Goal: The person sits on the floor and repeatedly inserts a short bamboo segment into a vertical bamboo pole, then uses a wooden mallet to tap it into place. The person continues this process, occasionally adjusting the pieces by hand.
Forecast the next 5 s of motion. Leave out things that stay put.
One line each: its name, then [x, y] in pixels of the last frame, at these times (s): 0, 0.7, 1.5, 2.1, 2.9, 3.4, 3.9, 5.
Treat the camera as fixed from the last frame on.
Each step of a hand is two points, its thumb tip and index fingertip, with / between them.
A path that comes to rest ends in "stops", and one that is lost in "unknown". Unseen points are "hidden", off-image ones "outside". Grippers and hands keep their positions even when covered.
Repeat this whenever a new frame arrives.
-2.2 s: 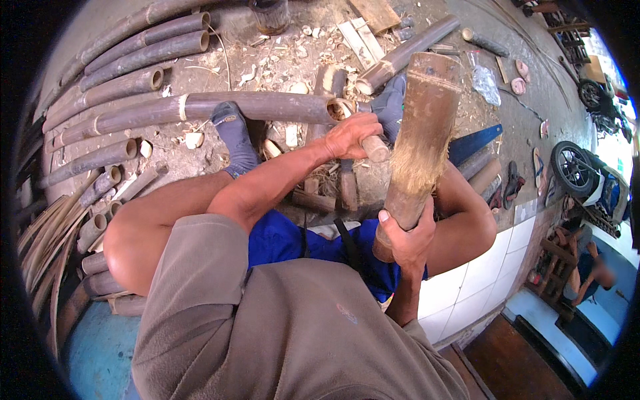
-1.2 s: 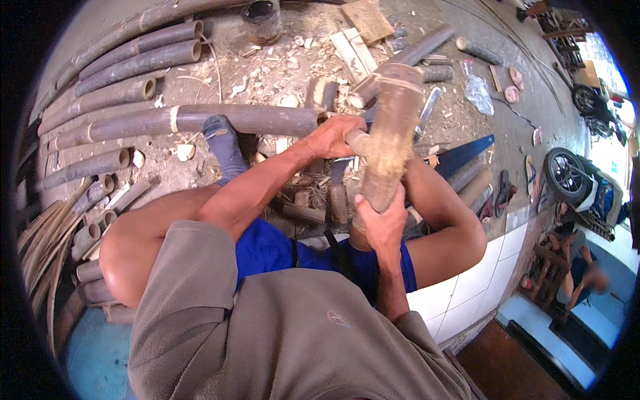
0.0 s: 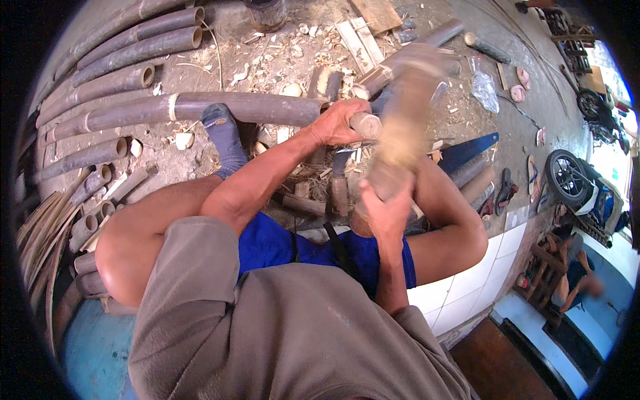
thick bamboo mallet: [402, 135] [391, 138] [445, 106] [447, 118] stops
wooden-handled chisel: [358, 122] [357, 123] [276, 60] [272, 71] [277, 64] stops
medium-length bamboo tube: [420, 48] [420, 48] [420, 48] [434, 30] [460, 70] [475, 191] [423, 242] [468, 123]
left hand: [372, 136]/[364, 119] [372, 134]/[368, 119] [293, 64]/[277, 57] [285, 79]/[272, 70] [428, 60]/[403, 19] outside [282, 113]/[288, 80] unknown
right hand: [362, 182]/[394, 162] [369, 188]/[403, 166] [433, 109]/[451, 115] [359, 70]/[386, 57] [403, 126]/[438, 103] [387, 187]/[422, 154] [381, 283]/[380, 264] [355, 206]/[397, 179]

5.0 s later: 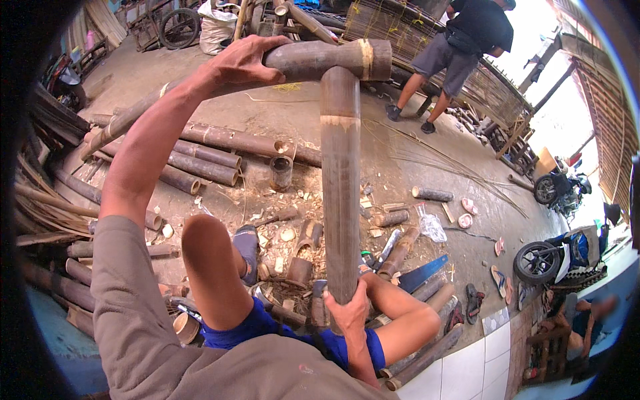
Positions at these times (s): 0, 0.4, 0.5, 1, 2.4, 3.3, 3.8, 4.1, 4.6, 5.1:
long bamboo pole with a hole: [172, 92] [160, 91] [161, 94] [183, 127] [188, 141] [202, 144] [205, 147] [201, 146] [204, 149] [212, 146]
medium-length bamboo tube: [341, 185] [337, 159] [338, 155] [335, 183] [336, 191] [345, 196] [346, 194] [347, 191] [343, 200] [342, 200]
left hand: [280, 78]/[291, 45] [270, 77]/[283, 36] [271, 84]/[284, 41] [283, 142]/[293, 99] [298, 168]/[298, 127] [316, 175]/[309, 138] [320, 186]/[308, 150] [321, 181]/[318, 143] [322, 191]/[319, 156] [321, 183]/[319, 149]
right hand: [326, 293]/[354, 276] [320, 240]/[349, 230] [320, 232]/[348, 221] [318, 208]/[341, 187] [363, 112]/[368, 130] [385, 132]/[390, 144] [385, 145]/[391, 160] [384, 134]/[387, 147] [359, 187]/[377, 158] [355, 187]/[374, 161]

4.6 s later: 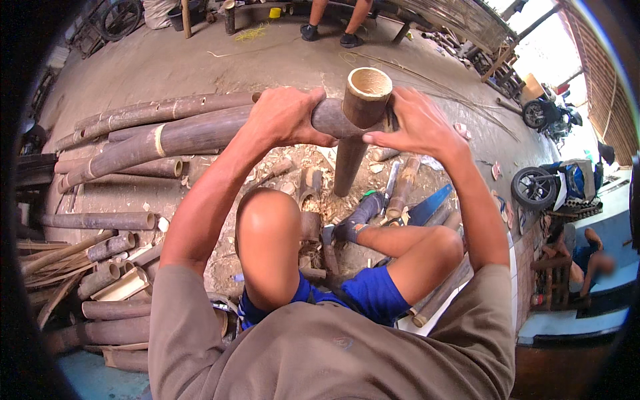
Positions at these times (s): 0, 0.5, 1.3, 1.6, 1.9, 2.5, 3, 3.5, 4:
long bamboo pole with a hole: [182, 136] [188, 133] [180, 130] [192, 138] [181, 132] [203, 144] [208, 146] [183, 136] [198, 142]
medium-length bamboo tube: [352, 150] [352, 151] [351, 145] [350, 158] [353, 151] [359, 163] [356, 167] [356, 148] [360, 153]
left hand: [328, 144]/[316, 105] [326, 136]/[315, 98] [326, 139]/[314, 101] [330, 150]/[317, 114] [334, 151]/[315, 115] [340, 160]/[328, 124] [339, 165]/[320, 130] [330, 154]/[313, 118] [330, 164]/[314, 128]
right hand: [370, 135]/[382, 99] [365, 136]/[379, 102] [366, 135]/[375, 104] [360, 154]/[368, 122] [365, 151]/[370, 119] [370, 160]/[374, 124] [369, 162]/[373, 129] [365, 154]/[374, 123] [359, 163]/[365, 134]

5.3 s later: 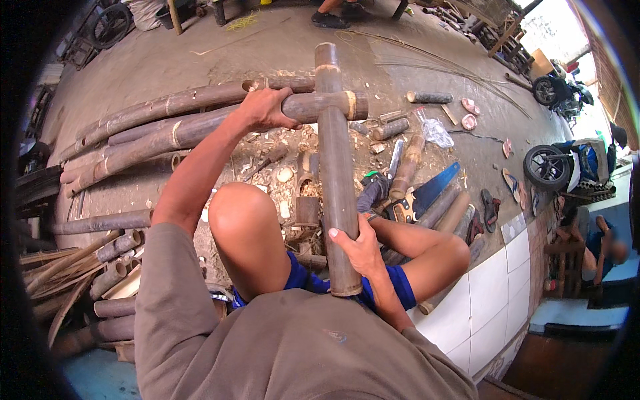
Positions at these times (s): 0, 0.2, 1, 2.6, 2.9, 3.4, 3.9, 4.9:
long bamboo pole with a hole: [196, 130] [196, 139] [185, 181] [171, 176] [186, 187] [180, 182] [187, 190] [189, 188]
medium-length bamboo tube: [337, 175] [335, 189] [327, 117] [295, 126] [285, 111] [272, 102] [283, 127] [289, 108]
left hand: [298, 129]/[286, 101] [296, 140]/[286, 112] [295, 179]/[286, 171] [285, 199]/[286, 167] [285, 205]/[290, 177] [285, 204]/[283, 180] [285, 209]/[284, 190] [291, 207]/[291, 184]
right hand: [332, 231]/[343, 211] [342, 221]/[352, 191] [332, 179]/[351, 146] [307, 203]/[325, 169] [305, 207]/[318, 174] [301, 208]/[317, 178] [301, 217]/[314, 184] [305, 212]/[315, 177]

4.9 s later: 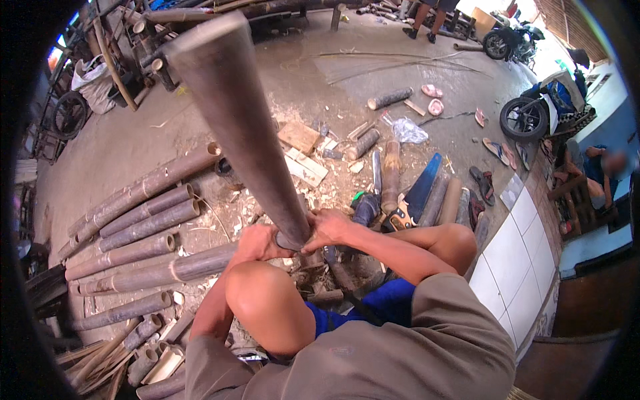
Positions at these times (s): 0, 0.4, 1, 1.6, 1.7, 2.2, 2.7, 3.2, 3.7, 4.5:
long bamboo pole with a hole: [190, 267] [190, 271] [203, 266] [208, 265] [206, 267] [206, 256] [205, 257] [212, 282] [212, 282] [210, 249]
medium-length bamboo tube: [260, 160] [261, 161] [296, 178] [313, 178] [303, 165] [306, 144] [380, 152] [384, 142] [319, 186] [337, 134]
left hand: [293, 257]/[286, 234] [295, 259]/[286, 236] [298, 265]/[289, 242] [298, 261]/[289, 241] [299, 258]/[289, 238] [299, 246]/[282, 227] [295, 239]/[279, 220] [309, 211]/[296, 160] [334, 177]/[319, 180] [301, 245]/[288, 221]
right hand: [307, 256]/[307, 219] [311, 258]/[309, 222] [313, 261]/[312, 227] [310, 260]/[305, 227] [303, 252]/[305, 218] [277, 187]/[296, 158] [357, 133]/[362, 124] [402, 127]/[399, 104] [305, 262]/[311, 243] [337, 244]/[347, 244]

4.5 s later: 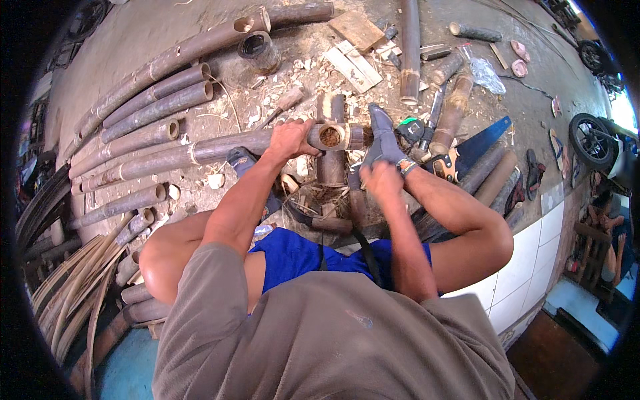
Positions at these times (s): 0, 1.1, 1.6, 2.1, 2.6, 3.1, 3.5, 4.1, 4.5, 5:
long bamboo pole with a hole: [208, 150] [209, 158] [209, 158] [187, 168] [186, 169] [186, 172] [196, 163] [216, 154] [221, 150] [226, 140]
wooden-handled carving knife: [356, 195] [373, 184] [358, 182] [371, 180] [374, 178] [373, 178] [373, 171] [356, 176] [350, 170] [368, 165]
left hand: [319, 157]/[312, 125] [330, 158]/[322, 125] [335, 158]/[326, 125] [342, 155]/[333, 126] [343, 150]/[335, 121] [341, 149]/[331, 119] [339, 153]/[333, 122] [335, 152]/[325, 124] [351, 151]/[328, 126] [355, 145]/[330, 123]
right hand: [362, 168]/[373, 169] [363, 179]/[364, 173] [352, 173]/[356, 167] [370, 168]/[371, 161] [373, 169]/[373, 162] [372, 171]/[373, 164] [366, 171]/[368, 165] [345, 171]/[349, 167] [339, 165]/[342, 163] [354, 166]/[354, 163]

